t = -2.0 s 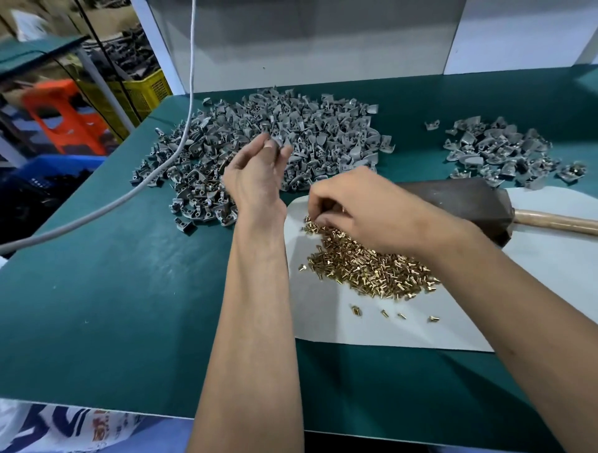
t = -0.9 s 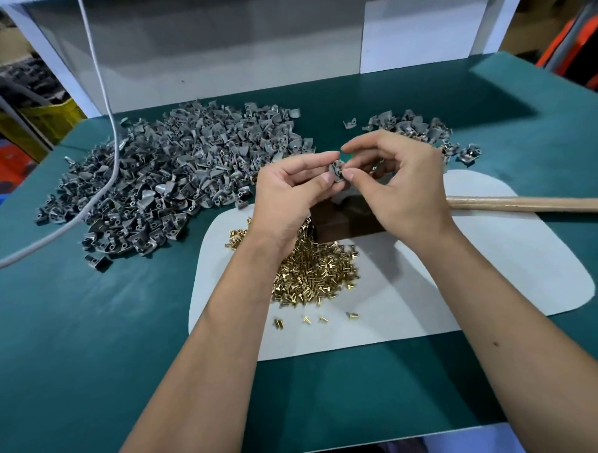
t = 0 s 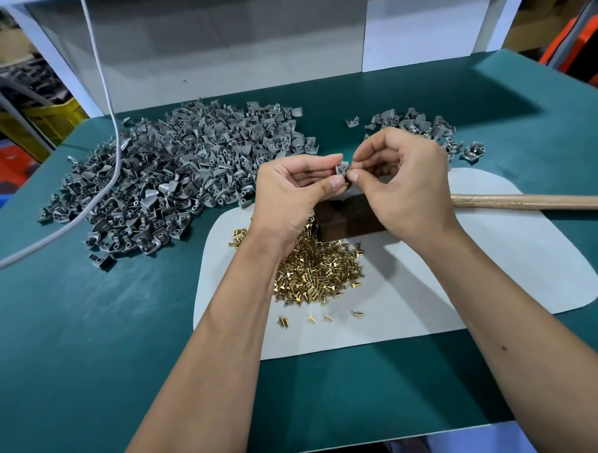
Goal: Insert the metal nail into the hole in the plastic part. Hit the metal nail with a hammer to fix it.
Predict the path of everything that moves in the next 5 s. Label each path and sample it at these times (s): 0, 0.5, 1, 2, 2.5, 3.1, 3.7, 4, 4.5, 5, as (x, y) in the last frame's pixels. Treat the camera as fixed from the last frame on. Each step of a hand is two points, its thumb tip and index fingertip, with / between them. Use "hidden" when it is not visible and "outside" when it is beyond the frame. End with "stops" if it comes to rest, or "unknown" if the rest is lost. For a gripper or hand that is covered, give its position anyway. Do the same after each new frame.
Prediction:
hammer with wooden handle: (485, 201) (485, 201) (485, 201) (485, 201) (485, 201) (485, 201) (503, 191) (479, 176) (472, 199) (468, 171)
small grey plastic part: (342, 170) (338, 169) (337, 170) (346, 164) (348, 167) (335, 171) (352, 191) stops
small brass nail: (349, 172) (343, 171) (340, 170) hidden hidden hidden (352, 188) stops
left hand: (341, 187)/(338, 163) (337, 186)/(334, 163) (327, 172)/(333, 163) (341, 177)/(340, 166) (341, 181)/(342, 172) (336, 182)/(324, 152) (343, 194)/(345, 185) (342, 197)/(340, 193) stops
right hand: (350, 172)/(356, 158) (351, 170)/(352, 159) (349, 168)/(344, 163) (358, 161)/(352, 161) (357, 165)/(350, 163) (424, 175)/(415, 166) (439, 169)/(440, 185) (397, 152)/(413, 173) (374, 167)/(386, 181) (381, 140)/(393, 148)

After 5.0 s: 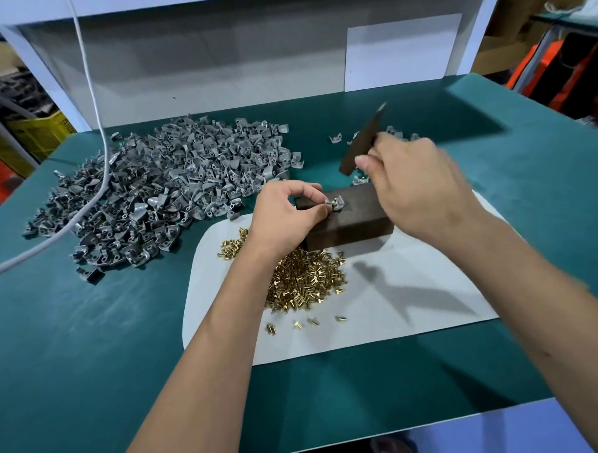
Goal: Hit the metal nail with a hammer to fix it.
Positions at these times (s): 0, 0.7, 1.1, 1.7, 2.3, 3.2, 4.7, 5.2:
hammer with wooden handle: (435, 187) (430, 211) (435, 203) (466, 199) (496, 221) (462, 187) (433, 194) (424, 214)
left hand: (328, 210)/(328, 206) (327, 212)/(326, 208) (329, 213)/(327, 209) (326, 201)/(329, 206) (332, 205)/(336, 206) (325, 198)/(331, 191) (323, 204)/(322, 201) (320, 208)/(320, 204)
right hand: (360, 158)/(371, 165) (345, 175)/(355, 180) (346, 178)/(361, 187) (401, 180)/(409, 186) (359, 208)/(345, 189) (396, 163)/(409, 184) (360, 157)/(370, 169) (343, 176)/(352, 184)

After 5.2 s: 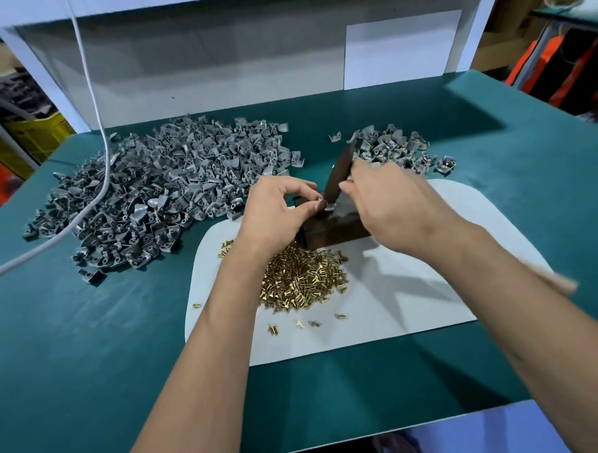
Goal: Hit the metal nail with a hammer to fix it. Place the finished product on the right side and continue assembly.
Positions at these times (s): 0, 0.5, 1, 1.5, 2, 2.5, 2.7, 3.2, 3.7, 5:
hammer with wooden handle: (425, 212) (438, 187) (485, 207) (480, 214) (480, 214) (480, 214) (480, 214) (480, 214) (470, 214) (436, 196)
small grey plastic part: (328, 205) (328, 199) (334, 193) (343, 204) (348, 182) (332, 192) (332, 194) (331, 196) (335, 201) (329, 201)
left hand: (320, 206)/(320, 202) (321, 201)/(323, 201) (327, 200)/(328, 206) (335, 204)/(333, 207) (296, 169)/(297, 177) (322, 183)/(331, 192) (324, 185)/(334, 193) (323, 187)/(333, 191) (327, 200)/(324, 201) (324, 198)/(327, 190)
right hand: (343, 174)/(352, 181) (354, 167)/(366, 174) (425, 212)/(419, 210) (345, 213)/(327, 188) (340, 197)/(354, 185) (325, 204)/(348, 198) (324, 205)/(351, 201) (322, 205)/(349, 203) (409, 215)/(408, 207) (358, 178)/(369, 196)

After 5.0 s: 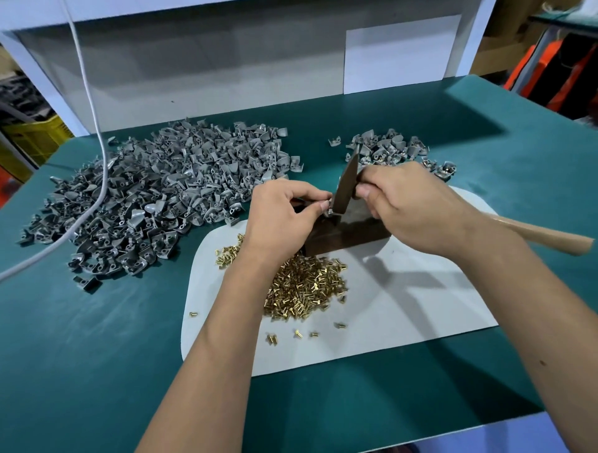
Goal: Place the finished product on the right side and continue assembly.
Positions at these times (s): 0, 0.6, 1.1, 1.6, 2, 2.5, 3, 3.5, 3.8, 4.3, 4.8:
hammer with wooden handle: (439, 205) (441, 204) (440, 202) (440, 204) (429, 206) (444, 199) (492, 216) (468, 223) stops
small grey plastic part: (330, 208) (327, 211) (324, 208) (330, 208) (325, 211) (327, 209) (334, 208) (336, 204) (379, 169) hidden hidden
left hand: (325, 205)/(328, 197) (321, 207)/(324, 201) (319, 207)/(323, 200) (323, 209)/(324, 204) (319, 213)/(318, 210) (321, 213)/(320, 208) (327, 206)/(331, 208) (332, 202)/(337, 205) (283, 167)/(292, 176) (179, 228)/(171, 226) (189, 241)/(189, 234)
right hand: (360, 185)/(371, 204) (352, 184)/(358, 195) (346, 183)/(352, 191) (361, 173)/(363, 180) (346, 171)/(350, 179) (358, 177)/(364, 183) (424, 231)/(419, 225) (332, 207)/(329, 196) (369, 178)/(371, 163) (200, 294)/(203, 285) (206, 300)/(198, 309)

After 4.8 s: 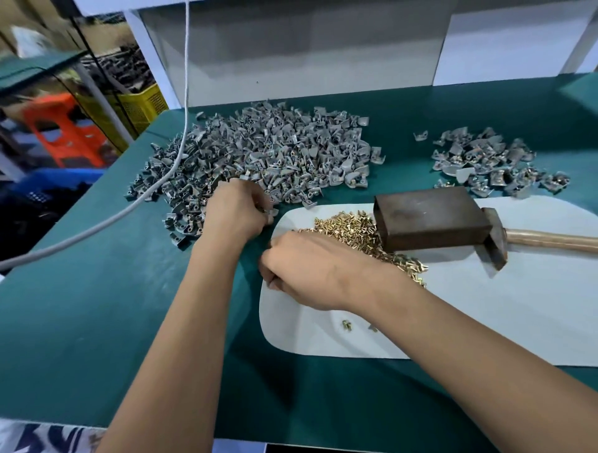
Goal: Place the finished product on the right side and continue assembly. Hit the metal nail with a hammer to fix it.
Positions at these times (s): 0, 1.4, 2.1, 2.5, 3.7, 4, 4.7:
small grey plastic part: (270, 214) (313, 157) (380, 176) (395, 173) (417, 188) (418, 195) (414, 190)
left hand: (268, 217)/(270, 210) (310, 157)/(310, 159) (377, 172)/(379, 167) (394, 185)/(397, 168) (415, 204)/(411, 181) (415, 213)/(412, 190) (413, 206)/(407, 183)
right hand: (285, 275)/(276, 281) (335, 243)/(331, 245) (452, 171)/(451, 174) (459, 169)/(459, 173) (431, 194)/(443, 185) (431, 200)/(444, 188) (431, 194)/(431, 186)

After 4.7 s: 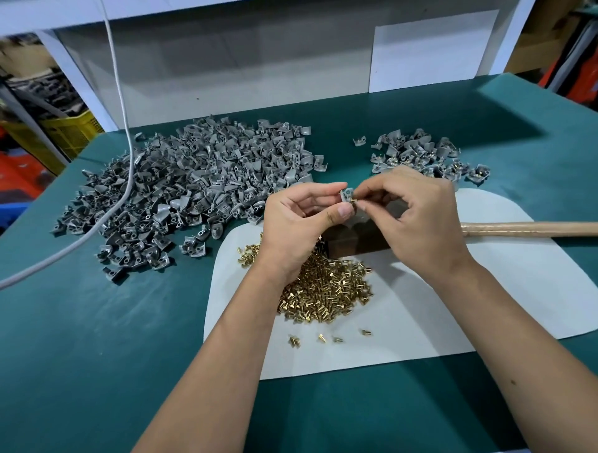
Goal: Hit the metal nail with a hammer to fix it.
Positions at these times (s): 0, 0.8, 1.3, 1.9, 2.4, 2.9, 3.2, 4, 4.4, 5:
hammer with wooden handle: (496, 230) (496, 230) (496, 230) (496, 230) (496, 230) (513, 212) (474, 207) (480, 199) (488, 188) (480, 193)
small grey plastic part: (347, 195) (353, 195) (357, 200) (353, 196) (364, 214) (367, 213) (364, 213) (365, 212) stops
small brass nail: (353, 200) hidden hidden hidden (364, 210) stops
left hand: (347, 211)/(340, 189) (357, 213)/(350, 195) (361, 217)/(358, 197) (360, 214)/(350, 195) (351, 206)/(357, 201) (356, 213)/(353, 197) (355, 210)/(355, 208) stops
right hand: (360, 198)/(359, 191) (365, 191)/(362, 191) (367, 197)/(362, 196) (366, 195)/(361, 194) (429, 195)/(429, 196) (451, 194)/(450, 197) (390, 187)/(420, 208) (384, 181)/(404, 196) (401, 151)/(407, 168) (391, 170)/(416, 187)

